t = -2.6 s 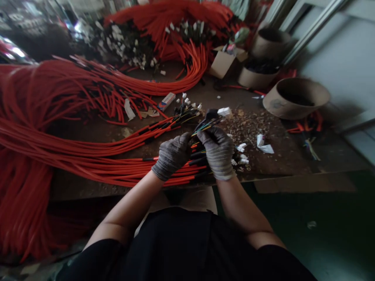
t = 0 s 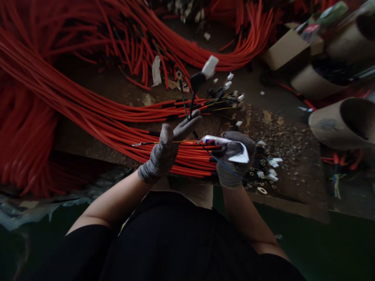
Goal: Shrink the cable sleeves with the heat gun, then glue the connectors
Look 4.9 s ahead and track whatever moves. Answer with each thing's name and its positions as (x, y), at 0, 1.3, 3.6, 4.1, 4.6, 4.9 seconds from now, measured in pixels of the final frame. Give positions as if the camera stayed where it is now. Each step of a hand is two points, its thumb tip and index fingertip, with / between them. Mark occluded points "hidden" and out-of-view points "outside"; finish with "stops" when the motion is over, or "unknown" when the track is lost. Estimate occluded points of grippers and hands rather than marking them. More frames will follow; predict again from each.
white glue tube: (226, 146) (240, 149) hidden hidden (254, 152) (240, 153)
red cable with white connector: (183, 134) (209, 163) hidden hidden hidden hidden
red cable with white connector: hidden hidden (210, 137) (212, 143) (223, 123) (217, 125)
left hand: (174, 119)/(205, 119) (227, 201)/(229, 191) (212, 142)/(209, 137) (211, 145)/(209, 146) (225, 133)/(223, 127) (223, 130)/(218, 127)

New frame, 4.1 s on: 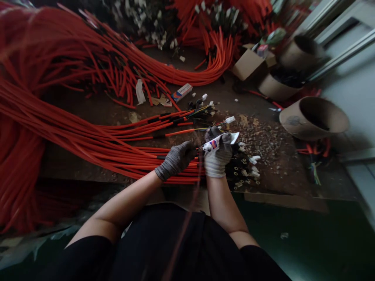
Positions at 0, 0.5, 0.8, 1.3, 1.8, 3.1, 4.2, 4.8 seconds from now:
white glue tube: hidden (222, 154) (209, 156) (203, 146) (183, 151) (190, 159) (239, 152) (260, 153)
red cable with white connector: (195, 149) (199, 131) (194, 134) (164, 149) hidden (177, 174) (188, 149) hidden
left hand: (195, 151)/(193, 153) (202, 140)/(201, 134) (199, 137)/(195, 135) (152, 135)/(171, 135) unknown

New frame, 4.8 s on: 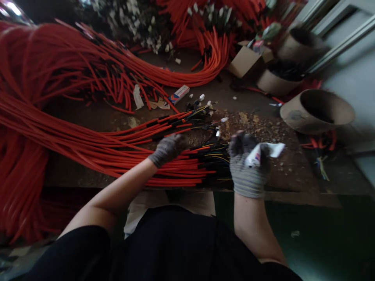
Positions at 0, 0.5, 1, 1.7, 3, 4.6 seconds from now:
white glue tube: (261, 153) (227, 141) (229, 148) (228, 152) (212, 154) (173, 160)
red cable with white connector: hidden (188, 144) (195, 140) (195, 141) (191, 140) (147, 144)
left hand: (185, 149)/(183, 141) (189, 150)/(189, 145) (194, 139)/(195, 138) (202, 146)/(196, 141) (196, 147)/(195, 146) (160, 136)/(157, 122)
right hand: (258, 145)/(242, 141) (229, 132)/(214, 132) (234, 141)/(215, 139) (236, 139)/(217, 141) (217, 144)/(207, 142) (172, 153)/(171, 154)

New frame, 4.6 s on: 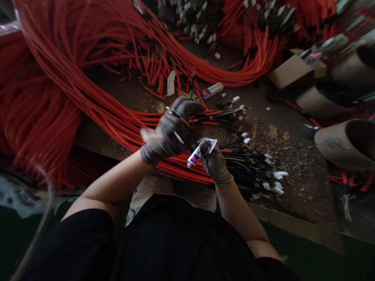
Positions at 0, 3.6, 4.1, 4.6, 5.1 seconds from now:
white glue tube: (200, 151) (239, 157) (260, 148) (261, 151) (259, 147)
red cable with white connector: hidden hidden (223, 147) (228, 130) (216, 118)
right hand: (204, 144)/(198, 145) (254, 152)/(232, 150) (264, 140)/(239, 128) (259, 139)/(245, 136) (264, 142)/(240, 143)

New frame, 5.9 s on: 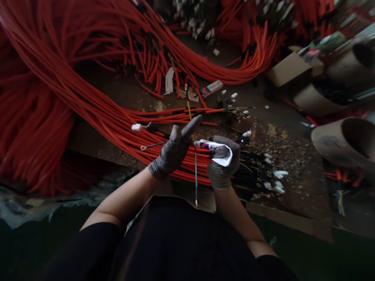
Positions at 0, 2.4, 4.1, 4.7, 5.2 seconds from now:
white glue tube: (214, 148) (286, 156) (271, 150) (247, 160) (235, 145)
red cable with white connector: (189, 140) (213, 146) hidden hidden hidden
red cable with white connector: hidden hidden (233, 139) (229, 118) (195, 142)
left hand: (187, 128)/(210, 119) (205, 150)/(205, 144) (230, 144)/(231, 133) (238, 120)/(236, 117) (191, 125)/(207, 118)
right hand: (223, 142)/(216, 139) (291, 144)/(280, 131) (273, 145)/(262, 143) (258, 145)/(241, 145) (241, 137)/(226, 137)

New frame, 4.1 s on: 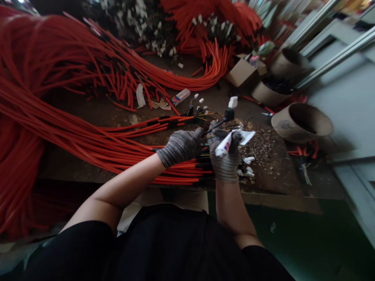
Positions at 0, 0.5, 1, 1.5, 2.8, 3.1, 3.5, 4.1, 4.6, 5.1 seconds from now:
white glue tube: (231, 141) (203, 154) (194, 143) (181, 148) (192, 154) (184, 167) (207, 172) (235, 143) (213, 142) (221, 133)
red cable with white connector: (200, 138) (186, 122) (162, 147) hidden (172, 165) (179, 172) (183, 149) (199, 140) hidden hidden
red cable with white connector: hidden hidden hidden hidden hidden hidden hidden hidden (185, 125) (191, 146)
left hand: (198, 143)/(197, 133) (193, 122)/(192, 120) (154, 133)/(170, 124) unknown
right hand: (232, 138)/(223, 137) (207, 139)/(198, 142) (195, 135)/(187, 138) (181, 141)/(179, 139) (189, 148)/(183, 150) (182, 164)/(179, 164) (208, 160)/(199, 166) (241, 138)/(224, 133) (220, 136)/(207, 138) (209, 129)/(199, 125)

